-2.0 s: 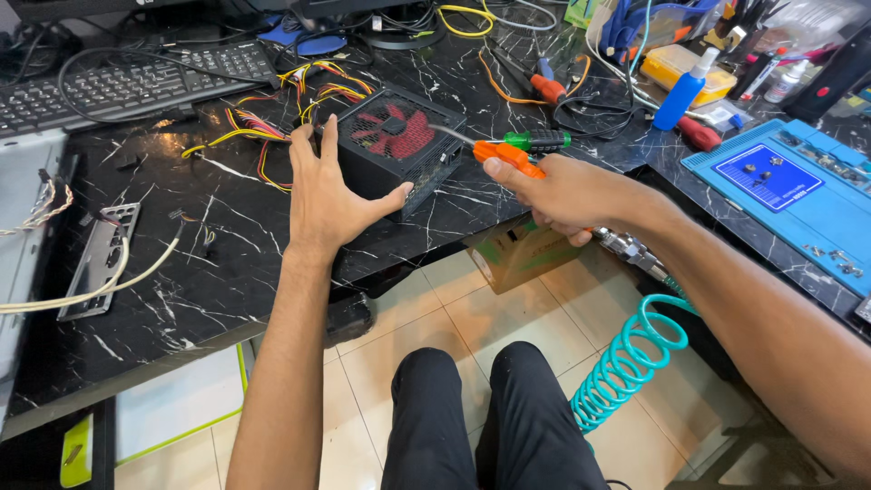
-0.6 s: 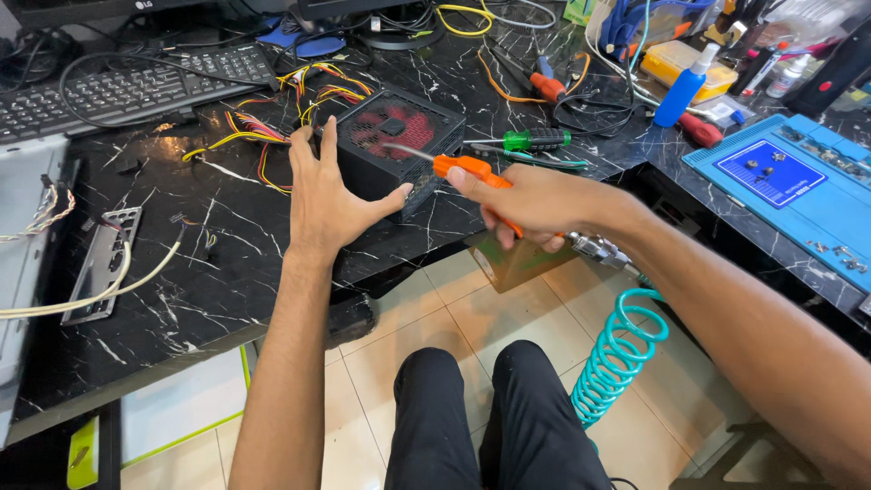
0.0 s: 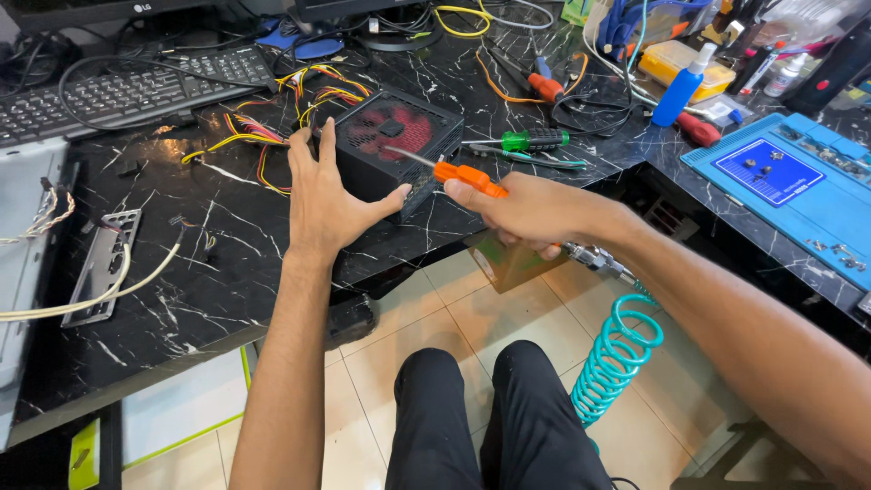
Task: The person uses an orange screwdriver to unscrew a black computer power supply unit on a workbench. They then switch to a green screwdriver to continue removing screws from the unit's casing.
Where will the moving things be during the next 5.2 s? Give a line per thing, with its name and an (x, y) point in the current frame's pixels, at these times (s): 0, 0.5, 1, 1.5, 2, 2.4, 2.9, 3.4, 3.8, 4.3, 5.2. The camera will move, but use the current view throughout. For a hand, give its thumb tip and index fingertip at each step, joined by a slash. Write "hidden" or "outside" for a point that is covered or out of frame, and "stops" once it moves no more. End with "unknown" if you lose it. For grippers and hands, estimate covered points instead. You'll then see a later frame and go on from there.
orange air blow gun with teal hose: (467, 178) (473, 165) (492, 144) (525, 173) (478, 293) (459, 288) (447, 287) (438, 292) (439, 288) (442, 284) (449, 276)
right hand: (450, 186)/(493, 237) (452, 158)/(484, 218) (470, 137)/(513, 201) (511, 177)/(530, 235) (463, 314)/(481, 316) (441, 301)/(464, 305) (429, 302)/(458, 305) (421, 312)/(453, 301) (419, 305)/(456, 299) (424, 300)/(459, 292) (439, 295)/(466, 282)

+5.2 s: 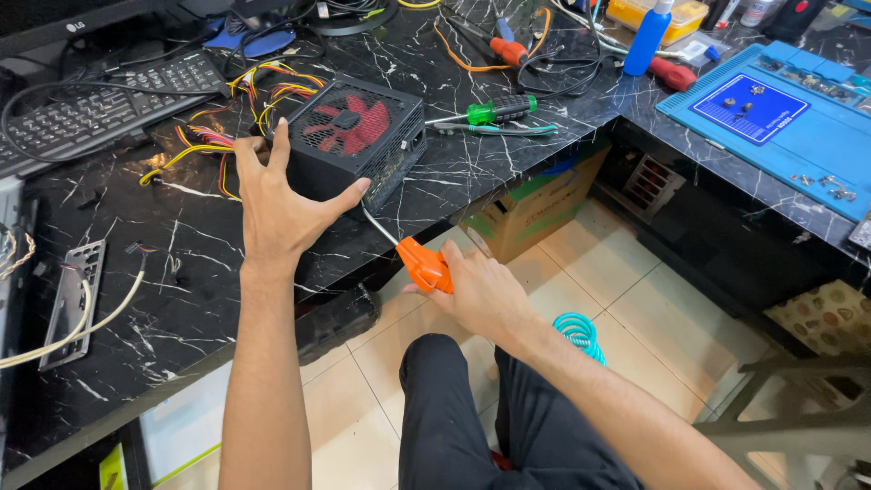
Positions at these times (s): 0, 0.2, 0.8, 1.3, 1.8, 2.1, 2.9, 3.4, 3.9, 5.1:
orange air blow gun with teal hose: (425, 265) (425, 267) (415, 273) (405, 280) (401, 281) (400, 281) (409, 273) (411, 273) (413, 273) (420, 272)
left hand: (368, 188)/(283, 119) (369, 189)/(284, 120) (367, 189)/(283, 119) (366, 191)/(281, 120) (366, 191)/(280, 122) (370, 191)/(281, 122) (394, 176)/(291, 126) (393, 177)/(293, 127) (393, 176)/(291, 125) (388, 183)/(295, 121)
right hand: (415, 287)/(444, 269) (411, 285)/(441, 267) (405, 296)/(435, 280) (397, 306)/(432, 289) (393, 308)/(431, 294) (380, 306)/(430, 292) (385, 297)/(433, 294) (385, 296)/(434, 290) (384, 294)/(436, 287) (396, 290)/(440, 282)

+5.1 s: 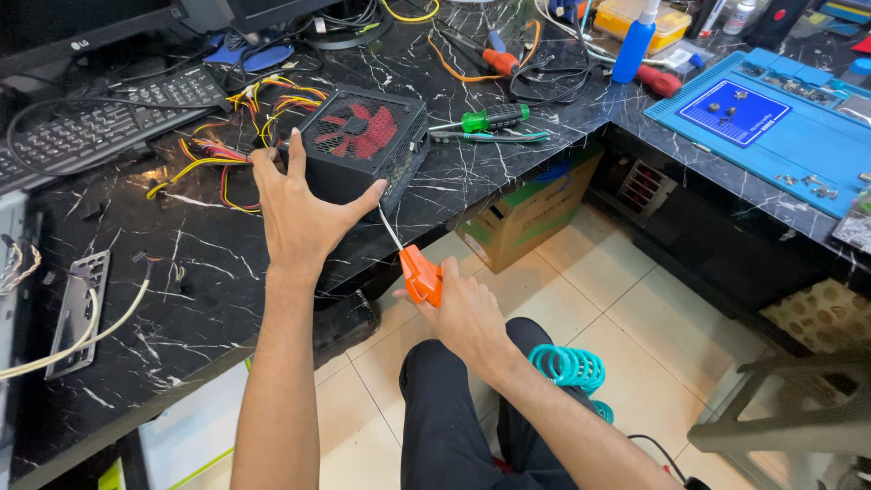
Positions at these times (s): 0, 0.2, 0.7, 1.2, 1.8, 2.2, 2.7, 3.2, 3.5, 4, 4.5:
orange air blow gun with teal hose: (421, 275) (424, 273) (427, 271) (429, 270) (434, 263) (452, 282) (496, 214) (490, 210) (491, 211) (522, 210) (673, 298)
left hand: (388, 189)/(297, 131) (388, 190)/(298, 132) (388, 188)/(299, 131) (387, 190)/(297, 132) (380, 192)/(299, 130) (377, 196)/(298, 129) (373, 195)/(299, 126) (372, 195)/(290, 125) (364, 191)/(283, 124) (383, 191)/(290, 115) (667, 390)/(650, 268)
right hand: (397, 293)/(440, 285) (403, 293)/(443, 281) (407, 288)/(444, 283) (407, 284)/(443, 279) (420, 279)/(443, 285) (440, 300)/(458, 299) (487, 209)/(492, 261) (479, 205)/(490, 253) (479, 207)/(493, 252) (514, 206)/(503, 242) (643, 303)/(647, 303)

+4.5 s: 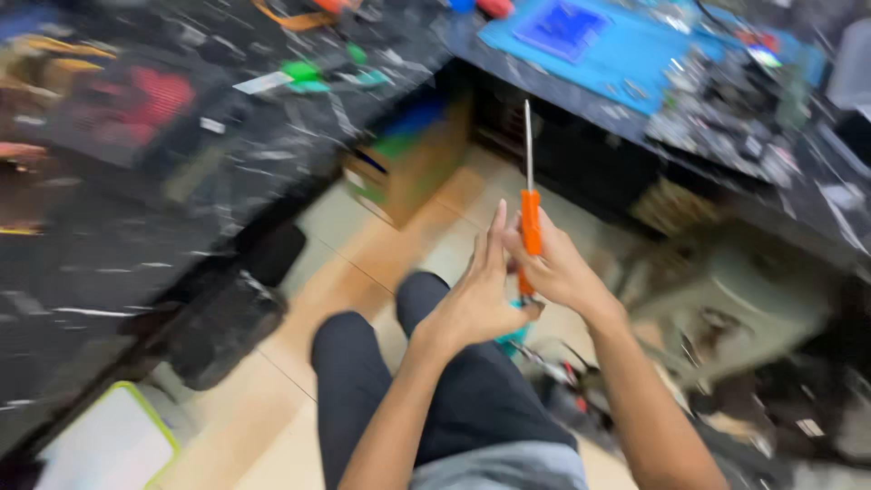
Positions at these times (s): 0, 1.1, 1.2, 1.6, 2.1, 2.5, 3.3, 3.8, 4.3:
orange air blow gun with teal hose: (531, 227) (572, 371) (569, 370) (578, 364) (594, 351) (565, 346) (552, 358) hidden hidden
left hand: (535, 315)/(504, 203) (577, 382)/(569, 382) (567, 386)/(566, 386) (579, 382)/(574, 382) (593, 372)/(571, 369) (581, 366)/(562, 355) (558, 313)/(546, 300) (367, 214)/(360, 192) (136, 213)/(77, 195)
right hand: (506, 238)/(512, 237) (590, 376)/(593, 378) (588, 372)/(591, 375) (603, 369)/(603, 369) (588, 334)/(580, 349) (559, 339)/(562, 347) (544, 316)/(551, 319) (435, 242)/(430, 209) (355, 62)/(350, 31)

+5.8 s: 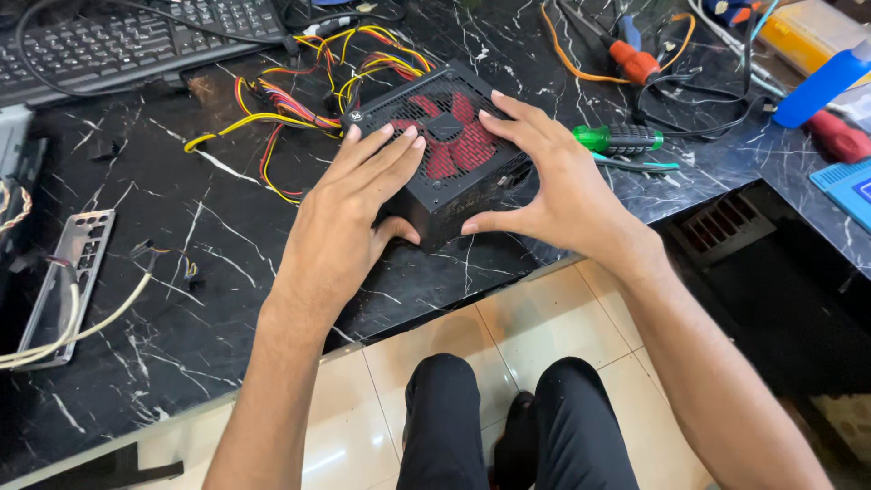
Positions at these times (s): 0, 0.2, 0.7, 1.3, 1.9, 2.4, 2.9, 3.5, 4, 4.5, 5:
black power supply with red fan: (442, 147) (443, 145) (439, 147) (435, 152) (442, 148) (442, 148) (439, 150) (446, 173) (449, 169) (448, 166) (452, 176)
green-handled screwdriver: (602, 139) (602, 139) (602, 139) (602, 139) (602, 139) (602, 139) (602, 139) (602, 139) (604, 139) (604, 135) (646, 117)
left hand: (422, 227)/(426, 146) (415, 221)/(422, 145) (386, 177)/(338, 95) (406, 240)/(362, 113) (406, 221)/(395, 135) (408, 213)/(398, 138) (436, 237)/(397, 141) (435, 188)/(384, 122) (539, 199)/(542, 160) (539, 209)/(535, 184) (379, 152)/(391, 127)
right hand: (468, 234)/(482, 118) (453, 247)/(483, 122) (410, 237)/(466, 121) (446, 247)/(477, 114) (446, 238)/(475, 117) (445, 242)/(477, 118) (460, 263)/(480, 114) (570, 188)/(561, 154) (597, 142)/(593, 128) (601, 144)/(608, 113) (645, 126)/(648, 110)

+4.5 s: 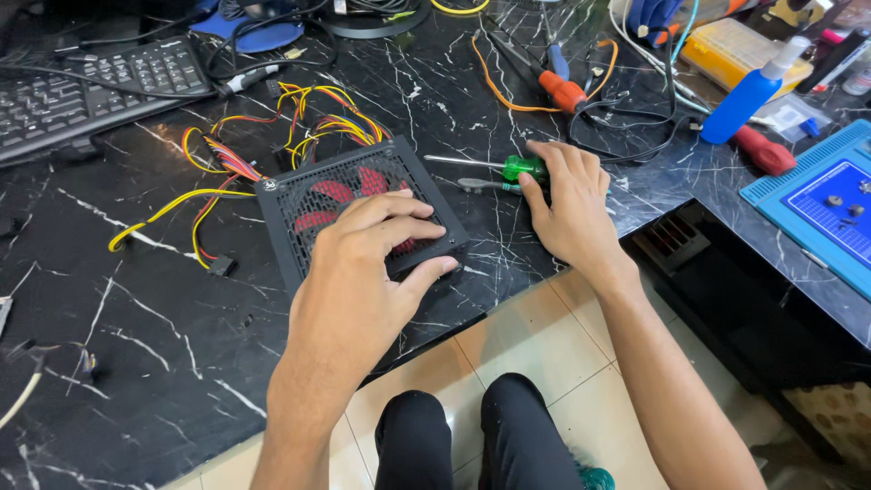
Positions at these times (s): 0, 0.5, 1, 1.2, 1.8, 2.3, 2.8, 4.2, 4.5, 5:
green-handled screwdriver: (525, 169) (556, 153) (477, 241) (460, 259) (461, 287) (442, 362) (447, 379) (457, 320) (452, 315) (462, 311)
small metal screw: hidden hidden hidden hidden hidden (262, 338) (264, 352) (291, 350) (288, 351) (281, 361)
left hand: (449, 262)/(442, 237) (251, 232)/(260, 205) (224, 352)/(226, 321) (249, 338)/(229, 315) (209, 323)/(206, 325) (248, 344)/(255, 328) (251, 355)/(261, 342) (278, 359)/(284, 342) (284, 361)/(286, 342) (293, 380)/(286, 347)
right hand: (524, 178)/(528, 146) (556, 162)/(558, 145) (484, 249)/(486, 221) (464, 266)/(466, 238) (465, 291)/(465, 262) (451, 372)/(451, 338) (454, 389)/(461, 352) (488, 333)/(509, 285) (483, 320)/(496, 281) (500, 316)/(508, 274)

